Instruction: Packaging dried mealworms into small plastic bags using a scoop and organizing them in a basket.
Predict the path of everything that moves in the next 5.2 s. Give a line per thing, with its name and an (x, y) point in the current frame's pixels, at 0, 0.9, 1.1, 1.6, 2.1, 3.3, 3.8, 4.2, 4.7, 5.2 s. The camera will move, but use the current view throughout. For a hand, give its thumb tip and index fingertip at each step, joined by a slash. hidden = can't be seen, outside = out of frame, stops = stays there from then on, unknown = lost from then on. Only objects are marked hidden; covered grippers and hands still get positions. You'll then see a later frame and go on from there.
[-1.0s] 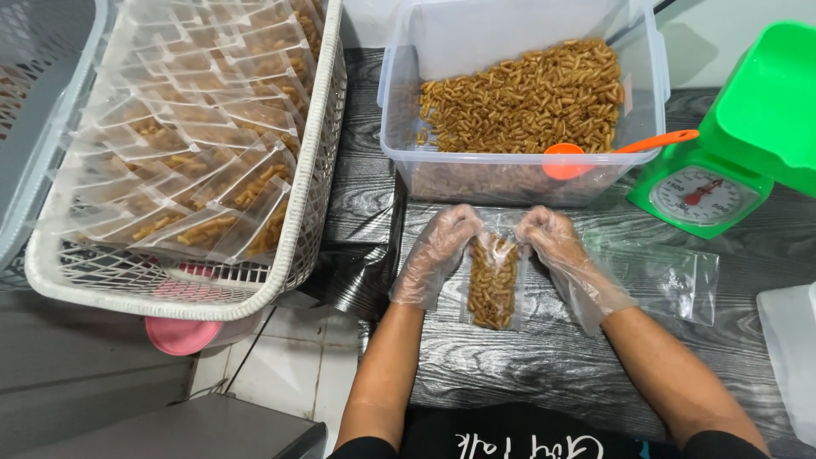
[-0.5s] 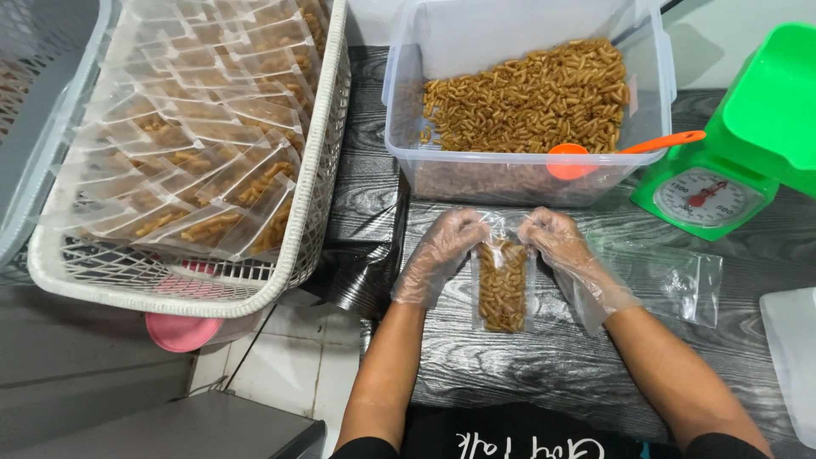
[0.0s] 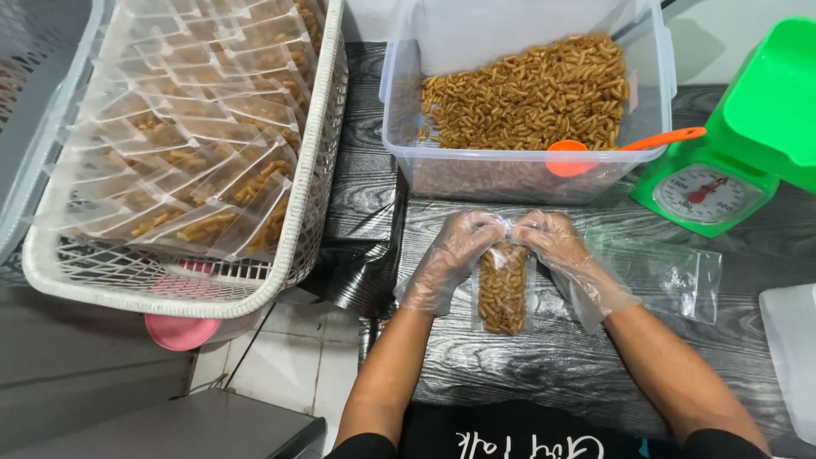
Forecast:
small clear bag of dried mealworms: (502, 283) (504, 291) (504, 283) (498, 276) (479, 279) (497, 263) (495, 261) (465, 266) (438, 242) (441, 234)
left hand: (508, 235)/(507, 236) (513, 236)/(507, 239) (510, 230)/(506, 235) (488, 218)/(482, 227) (487, 232)/(500, 210) (520, 274)/(524, 243) (507, 257)/(519, 222) (462, 206)/(490, 202) (434, 200)/(449, 204) (439, 194)/(439, 200)
right hand: (515, 235)/(513, 229) (511, 241)/(511, 237) (511, 236)/(511, 231) (519, 226)/(523, 225) (516, 243)/(509, 215) (517, 248)/(520, 207) (542, 240)/(521, 203) (495, 296)/(476, 235) (467, 287)/(465, 264) (476, 268)/(477, 267)

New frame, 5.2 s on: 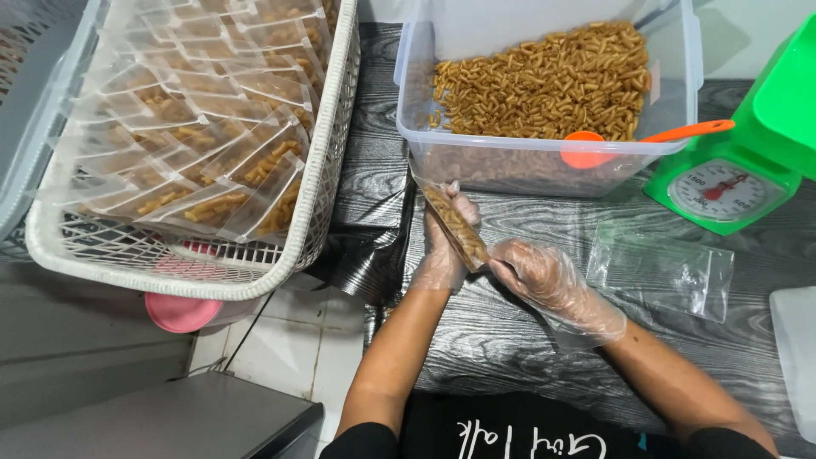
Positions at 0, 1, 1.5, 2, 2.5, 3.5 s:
small clear bag of dried mealworms: (453, 224) (463, 223) (468, 223) (512, 232) (541, 235) (526, 257)
left hand: (451, 184)/(450, 190) (430, 184)/(455, 199) (438, 175)/(460, 193) (485, 182)/(485, 177) (547, 282)/(560, 202) (541, 265)/(553, 242)
right hand: (489, 260)/(490, 259) (495, 261)/(485, 224) (506, 255)/(489, 238) (543, 253)/(540, 249) (552, 213)/(554, 210) (564, 249)/(561, 252)

